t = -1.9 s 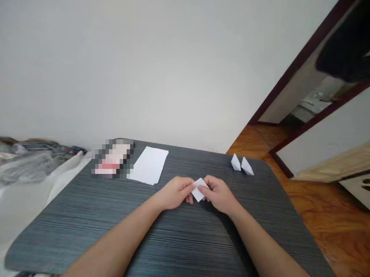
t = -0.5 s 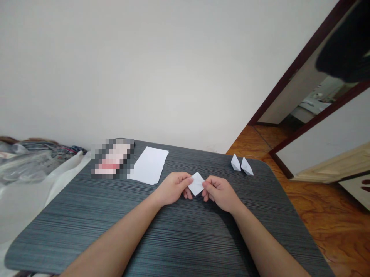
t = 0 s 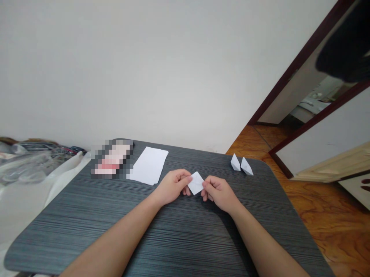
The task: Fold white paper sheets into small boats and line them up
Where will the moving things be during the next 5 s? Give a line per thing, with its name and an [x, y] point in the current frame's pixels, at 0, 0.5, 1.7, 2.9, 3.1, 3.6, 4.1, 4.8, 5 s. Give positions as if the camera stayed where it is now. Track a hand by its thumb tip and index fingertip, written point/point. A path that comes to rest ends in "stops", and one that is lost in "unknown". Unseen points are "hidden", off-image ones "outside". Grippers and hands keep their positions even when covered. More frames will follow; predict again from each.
left hand: [194, 178]/[194, 182] [196, 184]/[197, 187] [194, 181]/[192, 190] [194, 182]/[194, 192] [195, 181]/[196, 192] stops
right hand: [203, 183]/[205, 192] [201, 186]/[199, 187] [201, 184]/[197, 185] [200, 190]/[195, 190] [201, 186]/[199, 190] [201, 184]/[201, 186] stops

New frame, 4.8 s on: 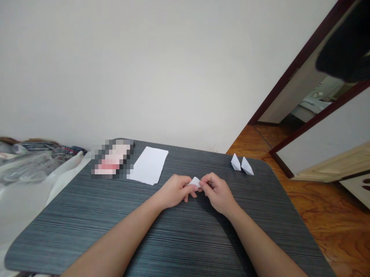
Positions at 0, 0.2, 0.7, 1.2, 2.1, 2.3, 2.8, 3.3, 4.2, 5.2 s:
left hand: [198, 187]/[196, 195] [197, 184]/[195, 194] [197, 184]/[197, 192] [196, 183]/[194, 192] [197, 186]/[196, 194] [196, 183]/[196, 190] [194, 180]/[195, 186] [195, 180]/[196, 186] [195, 183]/[194, 191] [197, 186]/[200, 188]
right hand: [202, 183]/[202, 186] [201, 184]/[201, 185] [200, 184]/[194, 185] [201, 184]/[200, 194] [201, 185]/[202, 195] [202, 185]/[203, 195] [203, 183]/[204, 192] [203, 183]/[204, 191] [205, 181]/[205, 189] [199, 186]/[196, 183]

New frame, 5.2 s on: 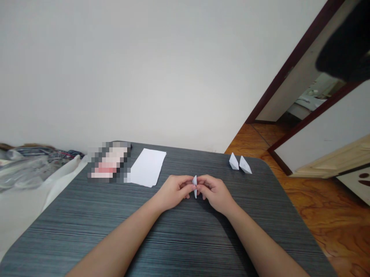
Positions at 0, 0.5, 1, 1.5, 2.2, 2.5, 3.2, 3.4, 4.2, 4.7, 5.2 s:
left hand: [195, 186]/[199, 188] [195, 185]/[197, 180] [193, 182]/[195, 172] [195, 185]/[196, 186] [196, 188]/[196, 192] [197, 190]/[196, 197] [198, 191]/[196, 199] [199, 193]/[195, 200] [196, 189]/[196, 197] [195, 182]/[196, 186] [196, 185]/[195, 192]
right hand: [198, 186]/[195, 183] [200, 184]/[195, 176] [201, 185]/[192, 181] [197, 187]/[196, 178] [200, 183]/[199, 188] [199, 185]/[196, 186] [198, 186]/[197, 190] [199, 186]/[198, 193] [200, 184]/[201, 189] [199, 188]/[202, 196] [198, 187]/[201, 195]

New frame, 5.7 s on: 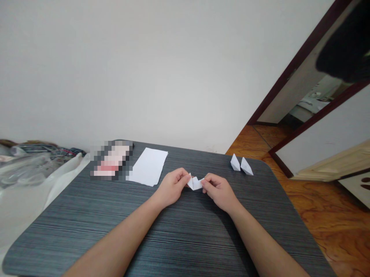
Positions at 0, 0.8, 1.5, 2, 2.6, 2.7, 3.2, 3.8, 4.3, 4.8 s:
left hand: [191, 176]/[190, 182] [187, 172]/[185, 174] [191, 178]/[191, 177] [191, 178]/[194, 176] [197, 185]/[195, 189] [197, 186]/[195, 189] [195, 183]/[193, 191] [196, 188]/[192, 195] stops
right hand: [203, 181]/[205, 190] [205, 180]/[204, 178] [206, 179]/[204, 182] [206, 179]/[204, 182] [203, 183]/[201, 186] [203, 183]/[201, 186] [200, 185]/[198, 191] [198, 187]/[199, 194] [200, 186]/[199, 192] [202, 185]/[201, 191]

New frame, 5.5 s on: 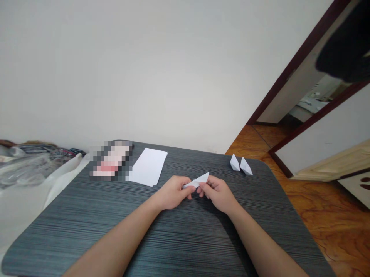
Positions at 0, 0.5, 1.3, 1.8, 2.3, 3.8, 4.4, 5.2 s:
left hand: [195, 188]/[192, 196] [195, 187]/[192, 196] [194, 187]/[192, 198] [194, 182]/[194, 193] [195, 185]/[194, 193] [193, 186]/[195, 191] stops
right hand: [201, 184]/[199, 189] [198, 187]/[197, 194] [210, 176]/[208, 184] [206, 179]/[204, 187] [201, 185]/[200, 191] [200, 186]/[200, 192] [201, 185]/[197, 189] [201, 187]/[197, 190]

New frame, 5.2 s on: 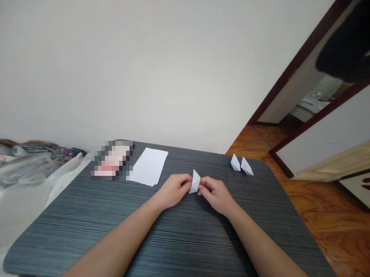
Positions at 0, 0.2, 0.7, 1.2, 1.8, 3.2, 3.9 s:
folded white paper boat: [195, 182] [195, 182] [195, 181] [193, 181] [192, 181] [193, 179] [199, 175]
left hand: [192, 183]/[194, 189] [192, 183]/[193, 190] [190, 183]/[192, 190] [190, 183]/[194, 189] [192, 184]/[195, 187] [189, 178]/[196, 180] [191, 178]/[197, 172]
right hand: [201, 187]/[197, 190] [201, 185]/[198, 189] [201, 185]/[199, 183] [202, 184]/[197, 184] [201, 183]/[197, 185] [203, 186]/[198, 187] [210, 180]/[204, 178]

